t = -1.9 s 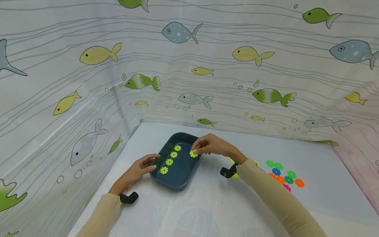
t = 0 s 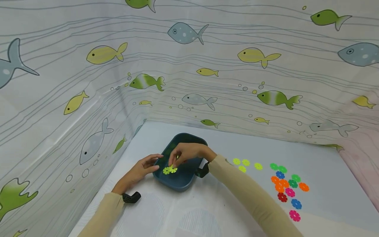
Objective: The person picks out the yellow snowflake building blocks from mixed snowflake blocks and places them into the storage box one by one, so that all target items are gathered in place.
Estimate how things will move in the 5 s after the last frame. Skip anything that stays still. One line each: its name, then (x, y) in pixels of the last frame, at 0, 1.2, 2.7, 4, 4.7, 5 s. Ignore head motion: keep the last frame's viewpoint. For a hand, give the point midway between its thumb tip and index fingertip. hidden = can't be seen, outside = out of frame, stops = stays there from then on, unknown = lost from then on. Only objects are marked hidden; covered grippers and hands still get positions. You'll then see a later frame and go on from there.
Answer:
yellow snowflake block: (173, 169) (165, 176) stops
right hand: (168, 167) (159, 174) (167, 164) (213, 157) (231, 165) (235, 168)

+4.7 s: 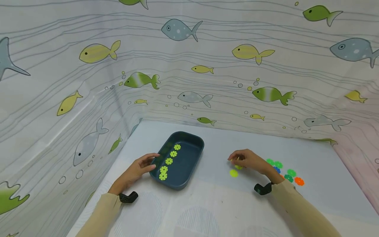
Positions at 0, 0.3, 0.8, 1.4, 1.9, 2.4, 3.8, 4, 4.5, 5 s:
yellow snowflake block: (234, 173) (234, 173) (234, 173) (234, 175) (235, 173) (235, 164) (216, 155) (214, 154) (204, 154) (194, 153)
right hand: (228, 162) (231, 165) (231, 169) (232, 175) (234, 173) (232, 164) (214, 154) (211, 153) (201, 153) (190, 152)

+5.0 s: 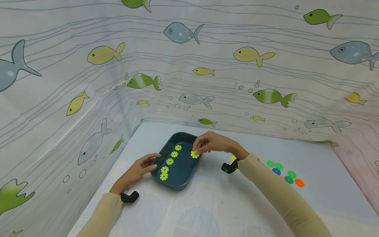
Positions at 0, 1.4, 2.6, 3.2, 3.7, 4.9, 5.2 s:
yellow snowflake block: (195, 154) (175, 167) (171, 174) stops
right hand: (191, 153) (170, 165) (166, 173) (163, 173) (163, 172) (165, 173) (167, 168)

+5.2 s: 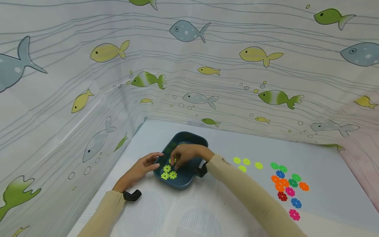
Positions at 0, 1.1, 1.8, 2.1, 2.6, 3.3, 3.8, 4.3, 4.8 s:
yellow snowflake block: (242, 169) (242, 169) (242, 169) (242, 169) (242, 169) (244, 169) (244, 168) (242, 163) (241, 158)
right hand: (170, 168) (212, 160) (233, 165) (238, 169) (241, 169) (243, 168) (241, 167) (240, 163) (240, 158)

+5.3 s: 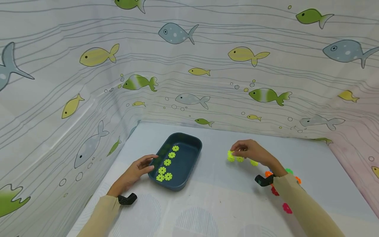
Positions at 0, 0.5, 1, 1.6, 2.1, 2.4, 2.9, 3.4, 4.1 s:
yellow snowflake block: (231, 154) (226, 152) (218, 150) (207, 150) (195, 152) (187, 153) (180, 157) (174, 164) (169, 167)
right hand: (229, 154) (224, 151) (216, 149) (205, 149) (192, 151) (184, 153) (176, 156) (169, 162) (164, 165)

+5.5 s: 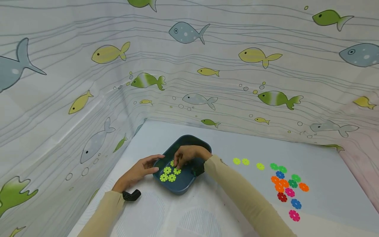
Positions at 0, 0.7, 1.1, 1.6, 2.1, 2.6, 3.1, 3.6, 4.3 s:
right hand: (172, 168) (178, 157) (194, 152) (214, 156) (233, 159) (246, 163) (255, 166) (257, 165) (258, 167)

